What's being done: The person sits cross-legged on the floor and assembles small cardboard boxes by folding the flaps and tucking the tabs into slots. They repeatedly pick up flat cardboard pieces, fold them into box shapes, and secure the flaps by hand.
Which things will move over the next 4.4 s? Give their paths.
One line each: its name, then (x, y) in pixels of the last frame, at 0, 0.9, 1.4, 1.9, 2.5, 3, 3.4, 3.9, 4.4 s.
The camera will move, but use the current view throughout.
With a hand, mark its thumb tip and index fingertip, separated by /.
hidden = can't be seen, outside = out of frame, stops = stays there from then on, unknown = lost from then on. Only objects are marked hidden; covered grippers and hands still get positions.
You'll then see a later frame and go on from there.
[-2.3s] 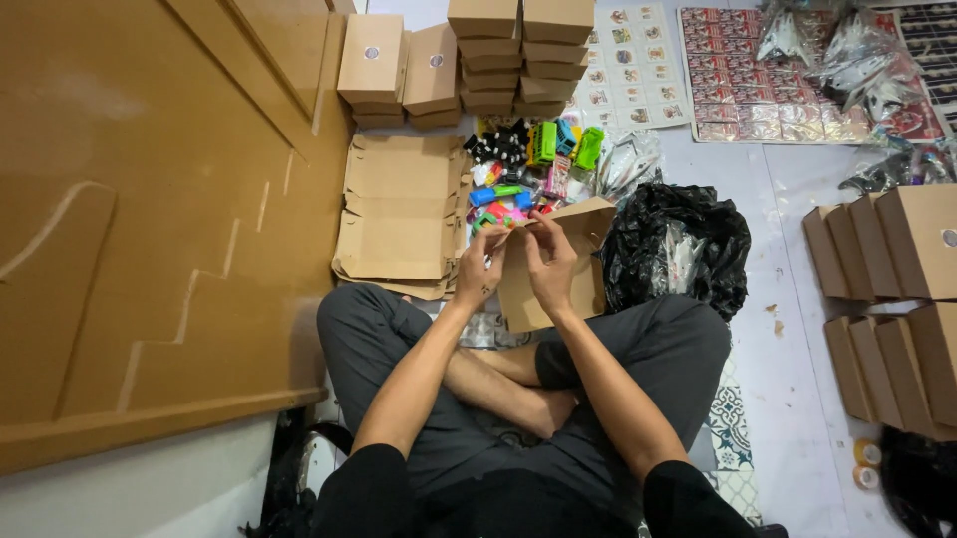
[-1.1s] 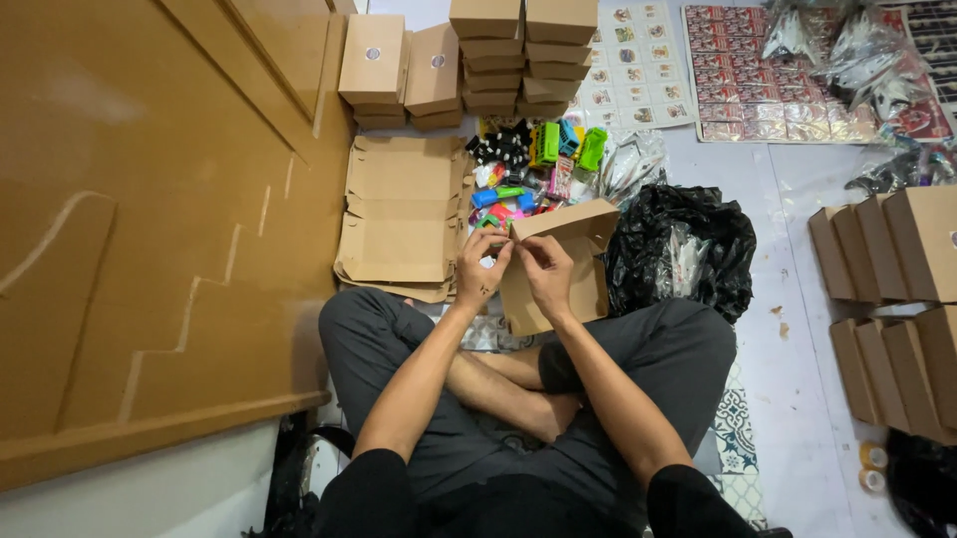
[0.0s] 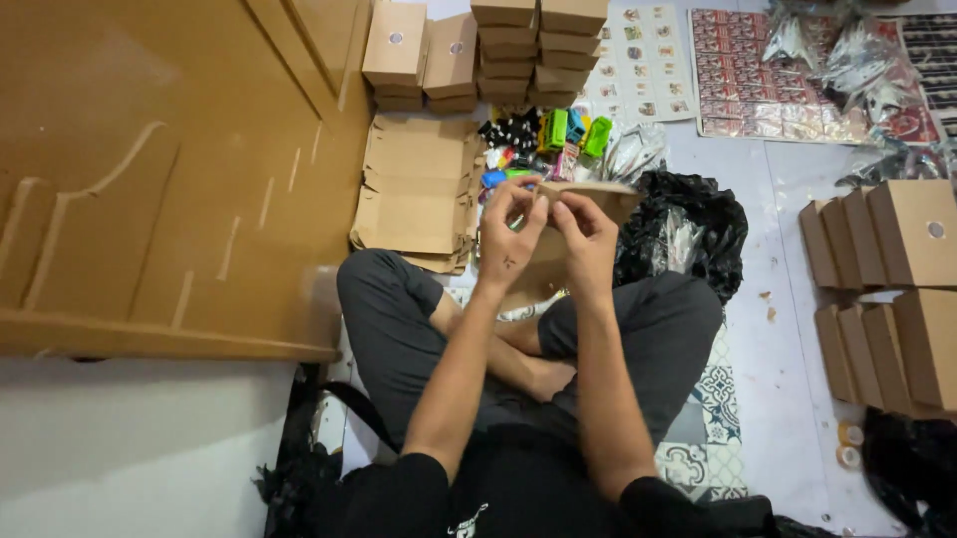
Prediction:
brown cardboard clamshell box: (556, 244) (550, 266) (558, 269) (560, 267) (593, 251) (570, 246) (575, 258) (551, 249) (548, 250)
left hand: (546, 200)/(539, 207) (548, 224)/(541, 228) (541, 223)/(541, 225) (549, 226)/(547, 226) (526, 219)/(545, 199) (526, 228)/(539, 198) (511, 225)/(521, 206) (507, 232)/(513, 221) (507, 230)/(507, 229)
right hand: (558, 207)/(560, 198) (556, 224)/(561, 215) (554, 226)/(558, 215) (555, 225)/(559, 217) (550, 227)/(548, 219) (538, 230)/(541, 218) (526, 230)/(531, 215) (519, 237)/(519, 229) (522, 245)/(513, 238)

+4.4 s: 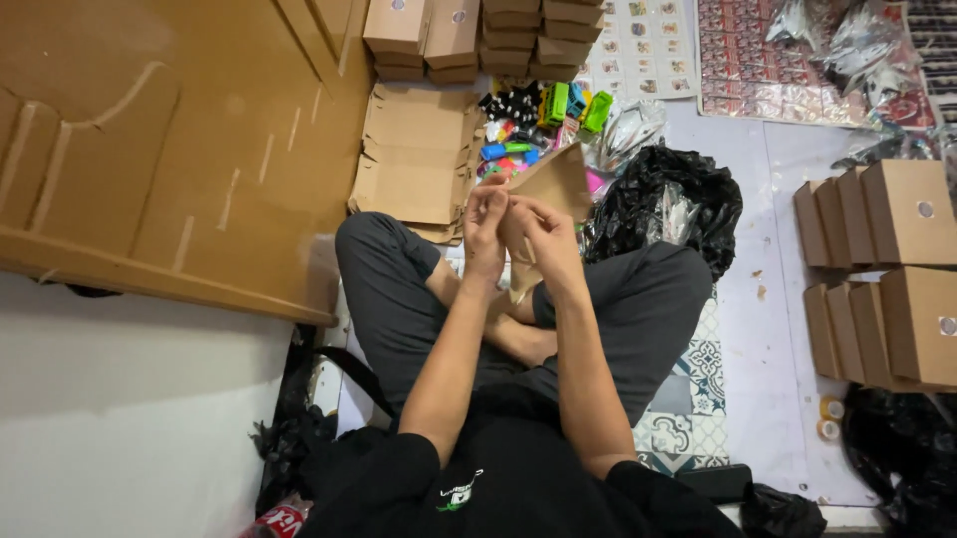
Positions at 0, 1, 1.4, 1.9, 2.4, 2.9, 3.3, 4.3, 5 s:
brown cardboard clamshell box: (541, 217) (556, 199) (535, 206) (556, 190) (573, 144) (511, 138) (505, 174) (520, 197) (551, 241)
left hand: (502, 194)/(502, 194) (536, 213)/(504, 174) (471, 190)/(456, 167) (441, 179)/(441, 175) (509, 193)/(462, 186) (441, 190)/(431, 194) (422, 198)/(410, 198) (489, 123)/(494, 110) (535, 160)/(543, 148)
right hand: (516, 211)/(507, 204) (560, 191)/(564, 188) (586, 210)/(588, 197) (619, 200)/(625, 187) (612, 209)/(617, 196) (655, 203)/(624, 181) (627, 200)/(638, 184) (591, 165)/(602, 125) (601, 177)/(613, 142)

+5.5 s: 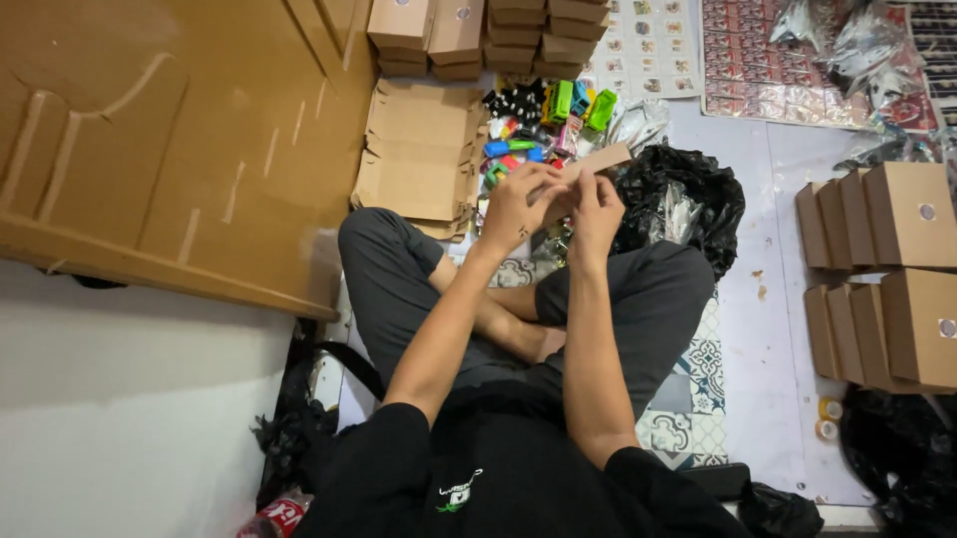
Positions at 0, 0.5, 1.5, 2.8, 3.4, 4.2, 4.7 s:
brown cardboard clamshell box: (565, 202) (556, 202) (555, 208) (555, 212) (551, 200) (529, 230) (530, 240)
left hand: (565, 187)/(564, 189) (560, 192)/(554, 192) (556, 204)/(552, 197) (536, 179)/(530, 185) (523, 167)/(524, 165) (508, 127)/(508, 136) (537, 147)/(524, 161)
right hand: (588, 171)/(579, 181) (571, 186)/(573, 192) (564, 199)/(569, 204) (549, 189)/(554, 197) (557, 191)/(547, 181) (579, 198)/(580, 175) (598, 198)/(594, 189)

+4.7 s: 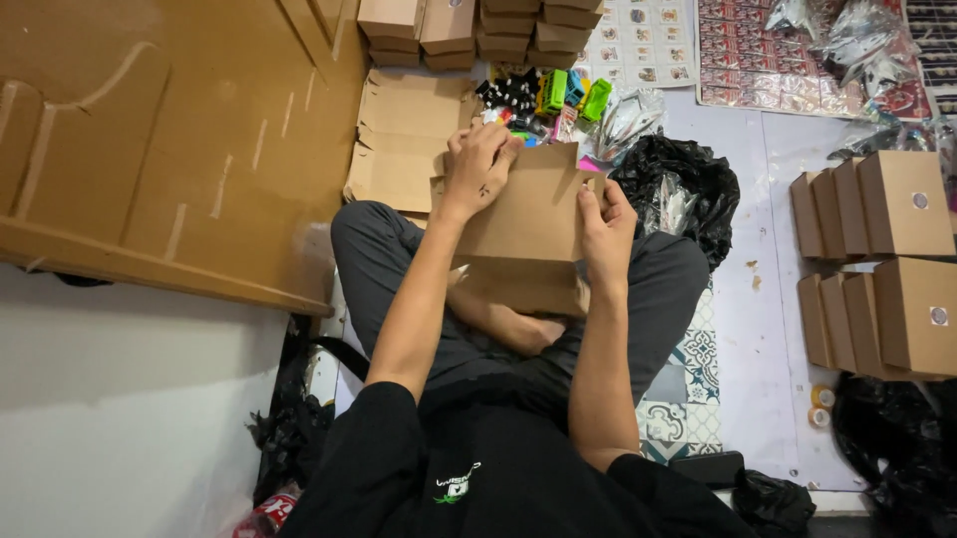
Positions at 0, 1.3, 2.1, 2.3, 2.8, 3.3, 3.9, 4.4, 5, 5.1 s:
brown cardboard clamshell box: (520, 233) (517, 244) (526, 245) (525, 253) (498, 214) (472, 280) (493, 281) (499, 270) stops
left hand: (525, 138)/(513, 152) (499, 177)/(503, 166) (533, 150)/(524, 130) (555, 158)/(559, 147) (580, 157)/(589, 144) (526, 204)/(519, 185) (542, 199)/(537, 197) (535, 196)/(535, 194) stops
right hand: (588, 190)/(584, 180) (579, 194)/(575, 186) (565, 194)/(565, 183) (564, 201)/(572, 186) (592, 182)/(591, 177) (537, 209)/(541, 207) (545, 201)/(547, 203) stops

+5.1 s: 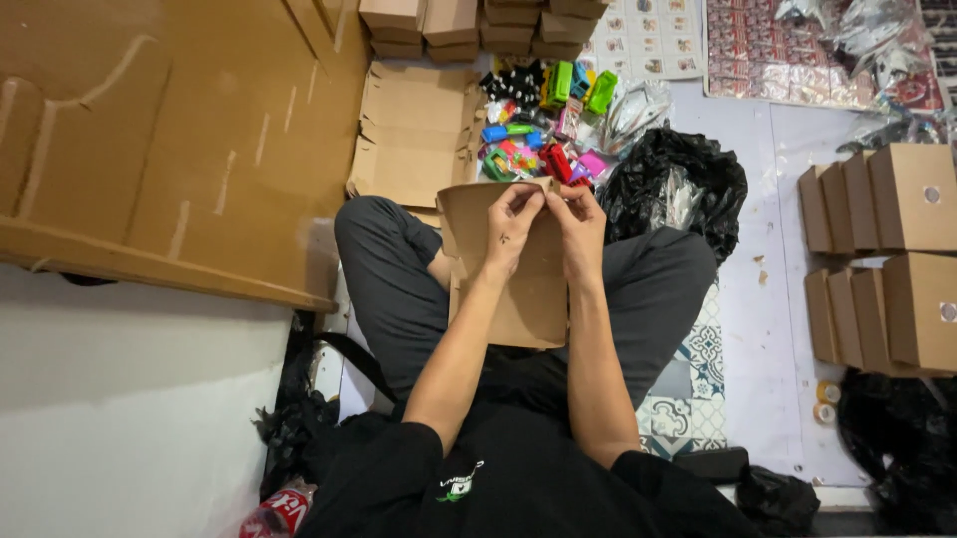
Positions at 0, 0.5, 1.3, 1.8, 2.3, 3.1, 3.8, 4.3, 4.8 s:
brown cardboard clamshell box: (508, 266) (508, 263) (510, 262) (514, 256) (510, 260) (511, 253) (530, 244) (528, 233) (582, 223)
left hand: (542, 193)/(541, 187) (542, 194)/(543, 187) (557, 193)/(555, 185) (567, 195)/(564, 187) (554, 188)/(547, 192) (545, 173)/(543, 193) (577, 159)/(571, 173) (599, 159)/(587, 169) (509, 140)/(492, 107)
right hand: (547, 195)/(553, 191) (556, 191)/(556, 191) (562, 192)/(570, 187) (567, 185)/(578, 185) (561, 187)/(564, 192) (551, 198)/(560, 177) (559, 215)/(588, 171) (565, 216)/(596, 171) (659, 206)/(674, 181)

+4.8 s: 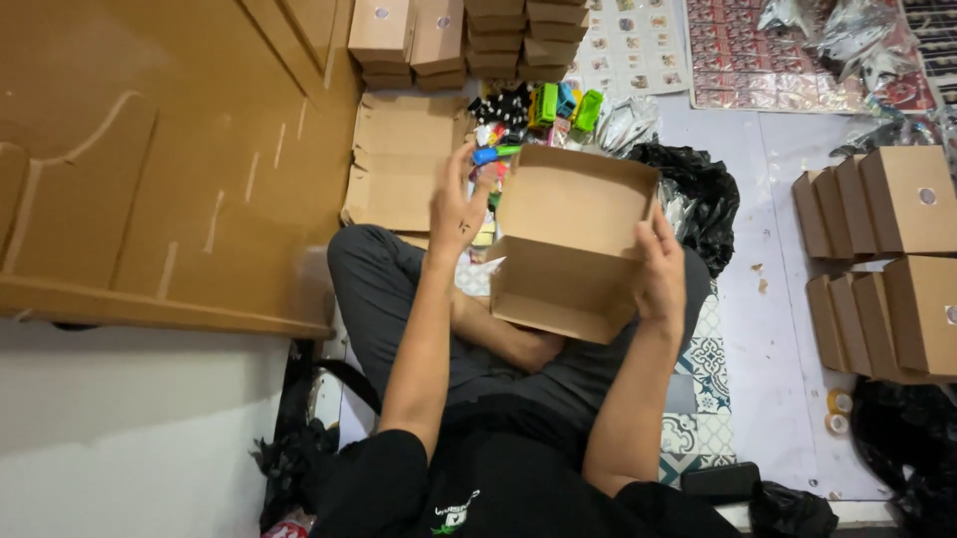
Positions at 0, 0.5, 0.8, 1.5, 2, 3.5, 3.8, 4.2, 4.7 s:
brown cardboard clamshell box: (571, 245) (558, 260) (567, 255) (553, 260) (550, 259) (541, 265) stops
left hand: (491, 172)/(473, 141) (496, 194)/(501, 172) (501, 193)/(502, 166) (508, 212)/(504, 194) (507, 208)/(508, 196) (510, 208)/(506, 200) (508, 209)/(506, 206) (508, 208)/(506, 207) (522, 212)/(516, 208)
right hand: (646, 224)/(659, 198) (579, 196)/(606, 168) (496, 202)/(510, 171) (527, 200)/(528, 196) (527, 203)/(533, 194) (519, 210)/(524, 197) (518, 209)/(523, 197) (523, 209)/(524, 198) (529, 211)/(528, 207)

